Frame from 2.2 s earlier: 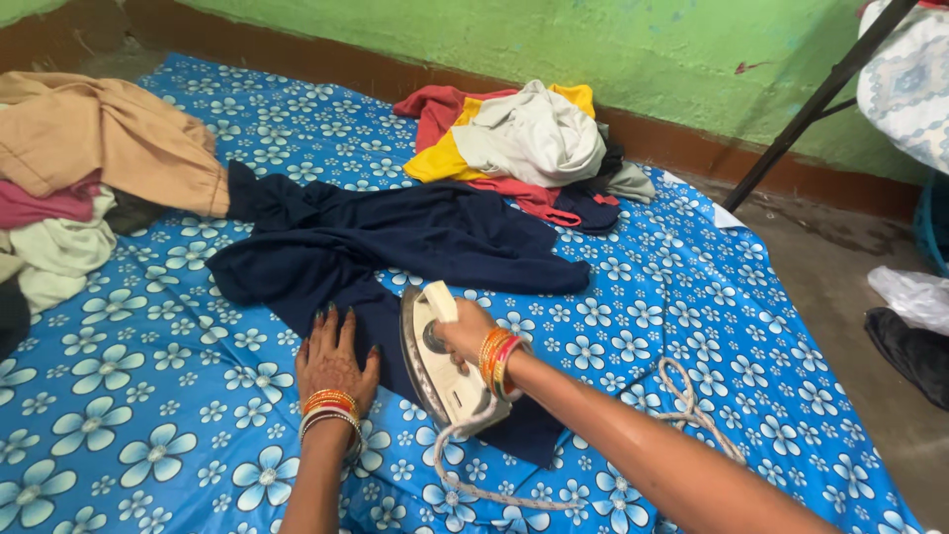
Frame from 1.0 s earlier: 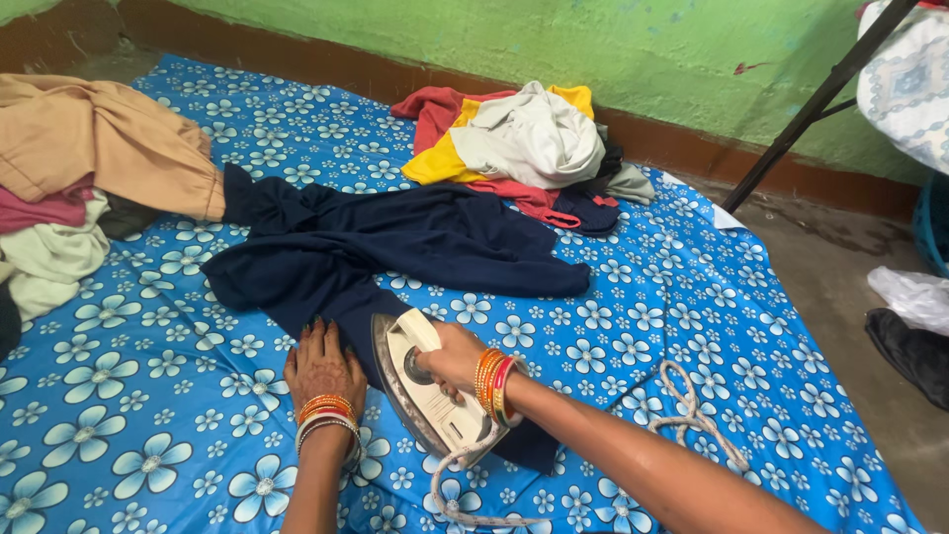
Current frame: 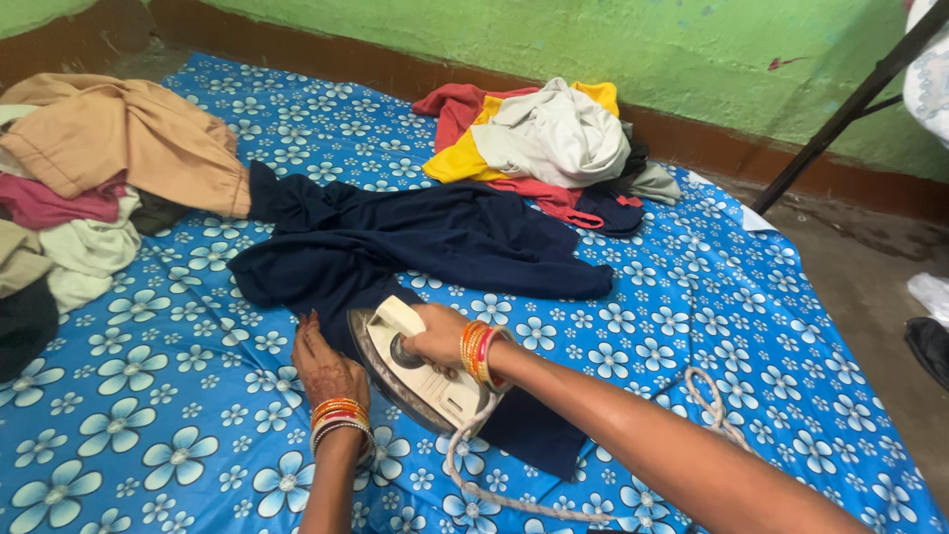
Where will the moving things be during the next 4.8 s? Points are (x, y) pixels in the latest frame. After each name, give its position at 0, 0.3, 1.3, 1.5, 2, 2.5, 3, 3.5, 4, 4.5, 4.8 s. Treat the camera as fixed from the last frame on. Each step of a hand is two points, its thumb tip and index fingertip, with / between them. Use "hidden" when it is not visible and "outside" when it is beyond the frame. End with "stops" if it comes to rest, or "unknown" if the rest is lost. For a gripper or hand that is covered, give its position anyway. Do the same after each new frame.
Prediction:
cream corded clothes iron: (417, 368) (408, 367) (407, 376) (407, 361) (421, 367) (426, 355) (444, 351) (523, 299) (542, 288) (473, 314) (422, 341)
left hand: (335, 358)/(314, 314) (328, 358)/(305, 316) (325, 361)/(304, 321) (329, 357)/(308, 318) (336, 356)/(323, 325) (362, 355)/(352, 339) (366, 357)/(348, 332) (461, 359)/(455, 340) (481, 397)/(490, 375) (420, 425)/(410, 387) (366, 384)/(361, 345)
right hand: (410, 345)/(403, 340) (399, 344)/(392, 338) (402, 354)/(389, 348) (397, 339)/(389, 336) (411, 343)/(406, 344) (409, 327)/(408, 327) (438, 325)/(433, 317) (525, 283)/(524, 272) (547, 268)/(548, 260) (465, 293)/(464, 283) (410, 311)/(410, 307)

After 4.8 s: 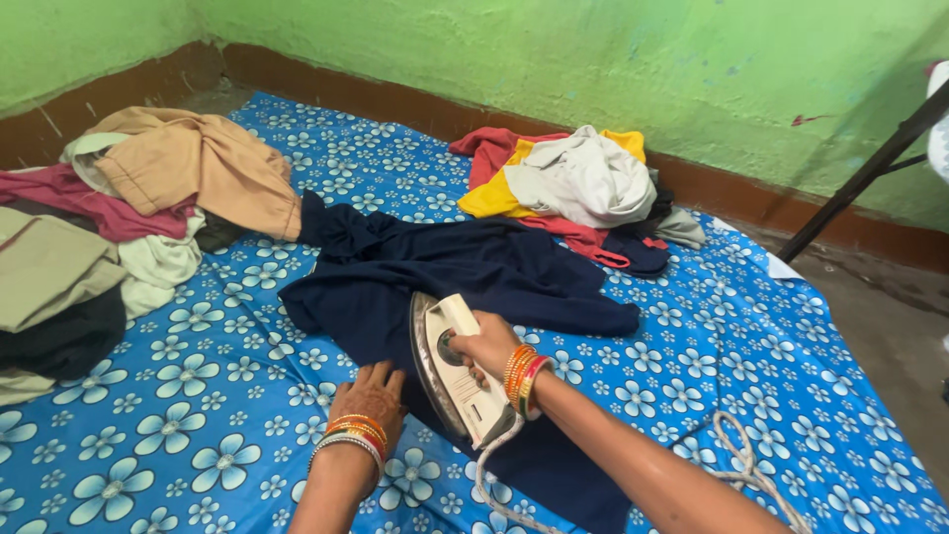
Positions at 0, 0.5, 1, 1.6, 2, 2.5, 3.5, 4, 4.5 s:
cream corded clothes iron: (460, 371) (455, 355) (461, 389) (459, 364) (477, 369) (540, 314) (508, 311) (472, 356) (447, 384)
left hand: (402, 410)/(399, 371) (410, 403)/(385, 356) (406, 397)/(376, 353) (409, 395)/(379, 354) (403, 398)/(389, 351) (468, 403)/(453, 384) (484, 446)/(484, 425) (385, 427)/(347, 375) (387, 396)/(350, 348)
right hand: (450, 340)/(449, 337) (444, 324)/(439, 319) (448, 358)/(440, 355) (449, 331)/(445, 327) (468, 341)/(465, 334) (537, 297)/(539, 288) (507, 294)/(506, 280) (463, 341)/(464, 331) (437, 356)/(436, 353)

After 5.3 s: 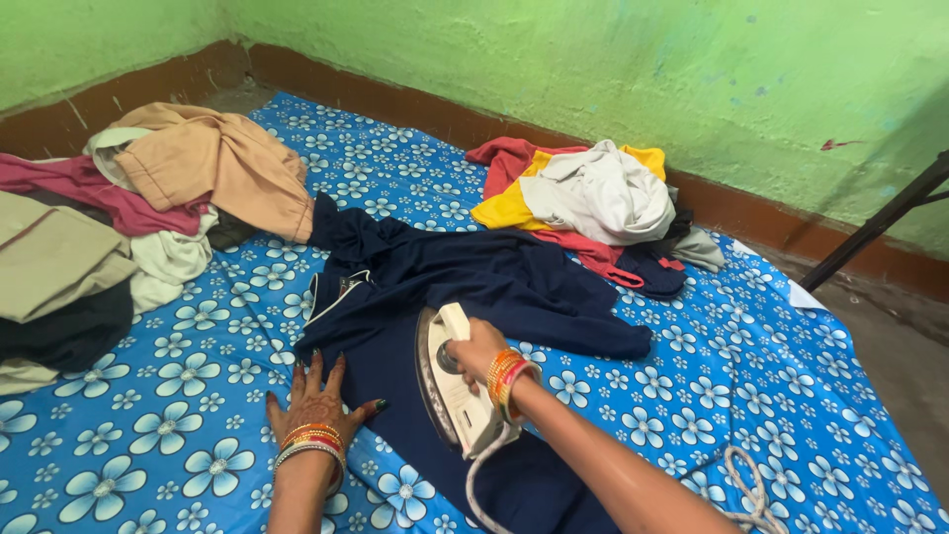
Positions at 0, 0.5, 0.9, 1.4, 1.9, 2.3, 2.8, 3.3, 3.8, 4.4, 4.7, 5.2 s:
cream corded clothes iron: (461, 380) (438, 413) (409, 391) (409, 395) (409, 389) (407, 390) (404, 390) (391, 392) (387, 380) (375, 366) (384, 369) (391, 361)
left hand: (383, 405)/(340, 356) (357, 394)/(322, 357) (339, 401)/(318, 362) (291, 339)/(285, 334) (302, 291)/(288, 294) (259, 258)/(252, 263) (327, 366)/(309, 350) (315, 401)/(286, 368) (322, 407)/(291, 374) (335, 406)/(298, 386) (331, 401)/(300, 381) (354, 411)/(339, 405)
right hand: (452, 346)/(452, 343) (429, 382)/(426, 380) (401, 361)/(400, 358) (397, 364)/(400, 362) (397, 361)/(401, 359) (397, 361)/(401, 359) (397, 363)/(399, 359) (382, 369)/(381, 358) (371, 353)/(376, 340) (363, 342)/(365, 330) (377, 342)/(380, 332) (390, 339)/(392, 331)

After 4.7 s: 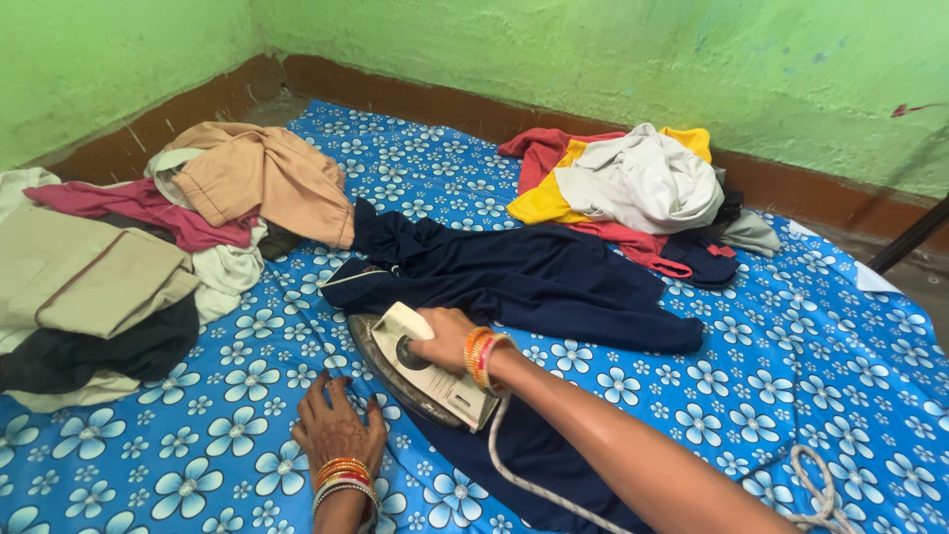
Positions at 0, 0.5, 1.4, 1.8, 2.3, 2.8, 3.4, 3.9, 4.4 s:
left hand: (374, 399)/(344, 380) (396, 408)/(381, 403) (386, 406)/(386, 391) (388, 410)/(384, 402) (390, 407)/(385, 406) (385, 407)/(378, 402) (379, 404)/(363, 384) (371, 398)/(348, 376) (368, 403)/(347, 380)
right hand: (415, 342)/(417, 331) (427, 338)/(429, 330) (426, 333)/(432, 328) (403, 349)/(404, 336) (404, 341)/(399, 327) (421, 340)/(421, 329) (426, 338)/(431, 332) (404, 344)/(407, 331) (400, 347)/(401, 333)

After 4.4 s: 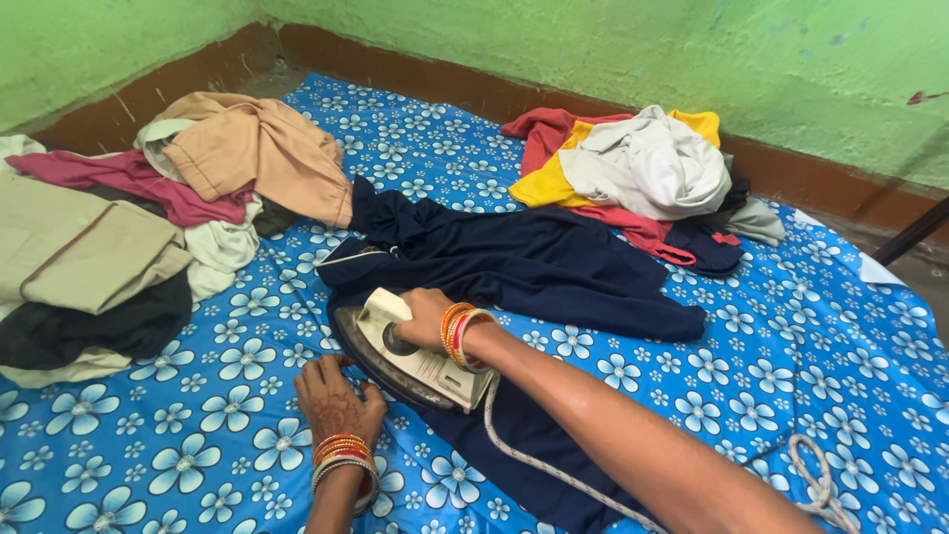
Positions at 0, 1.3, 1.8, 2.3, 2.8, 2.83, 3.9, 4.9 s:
cream corded clothes iron: (411, 355) (445, 360) (457, 374) (462, 360) (477, 349) (477, 349) (471, 370) (454, 378)
left hand: (365, 387)/(345, 363) (390, 387)/(360, 365) (400, 391)/(364, 362) (398, 390)/(361, 363) (398, 390)/(363, 362) (399, 390)/(364, 363) (397, 391)/(363, 365) (390, 388)/(362, 365)
right hand: (398, 330)/(399, 316) (435, 330)/(439, 325) (444, 345)/(452, 342) (447, 326)/(460, 321) (462, 317)/(474, 313) (463, 319)/(475, 315) (458, 341)/(467, 340) (441, 350)/(444, 349)

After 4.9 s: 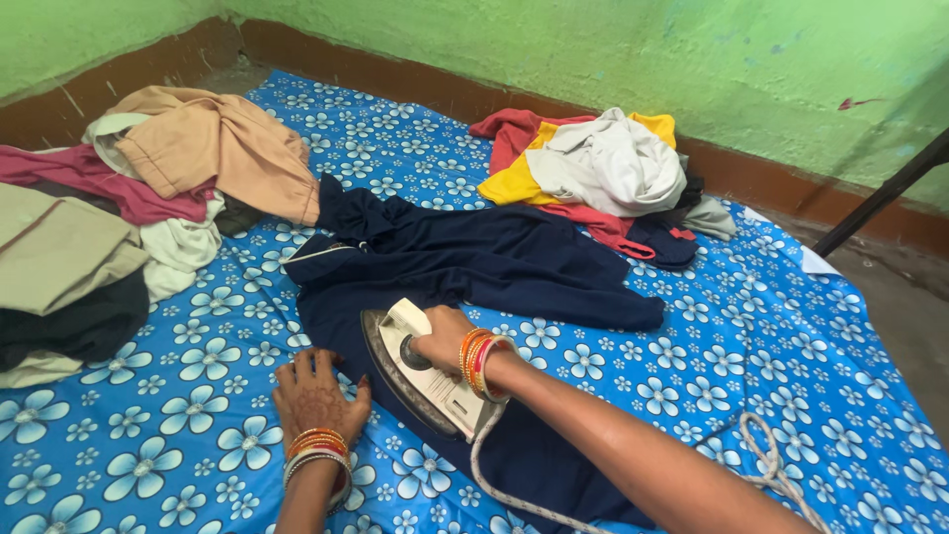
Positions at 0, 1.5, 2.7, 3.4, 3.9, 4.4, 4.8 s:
cream corded clothes iron: (430, 371) (389, 365) (387, 368) (389, 364) (381, 356) (391, 371) (389, 361)
left hand: (365, 383)/(336, 361) (337, 377)/(305, 342) (350, 372)/(306, 342) stops
right hand: (416, 343)/(420, 343) (376, 340)/(381, 333) (371, 342)/(380, 339) (374, 338)/(383, 331) (364, 332)/(370, 326) (379, 347)/(384, 343) (370, 334)/(377, 328)

